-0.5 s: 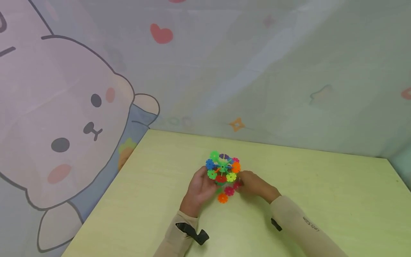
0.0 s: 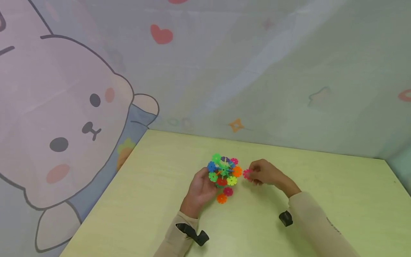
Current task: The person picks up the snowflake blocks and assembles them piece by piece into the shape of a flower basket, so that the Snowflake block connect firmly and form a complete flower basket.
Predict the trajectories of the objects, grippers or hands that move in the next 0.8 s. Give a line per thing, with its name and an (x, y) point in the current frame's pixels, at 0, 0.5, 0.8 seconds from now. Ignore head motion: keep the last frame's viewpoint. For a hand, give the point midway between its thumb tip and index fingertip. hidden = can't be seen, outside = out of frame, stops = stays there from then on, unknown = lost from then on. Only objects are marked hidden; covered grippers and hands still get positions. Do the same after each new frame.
multicolored snowflake block basket: (224, 171) (233, 175) (235, 176)
red snowflake block: (222, 182) (228, 184) (229, 185)
yellow snowflake block: (232, 181) (239, 186) (240, 187)
orange snowflake block: (237, 172) (247, 179) (248, 180)
pink snowflake block: (247, 174) (249, 166) (250, 167)
left hand: (215, 162) (225, 163) (226, 165)
right hand: (245, 173) (248, 165) (249, 167)

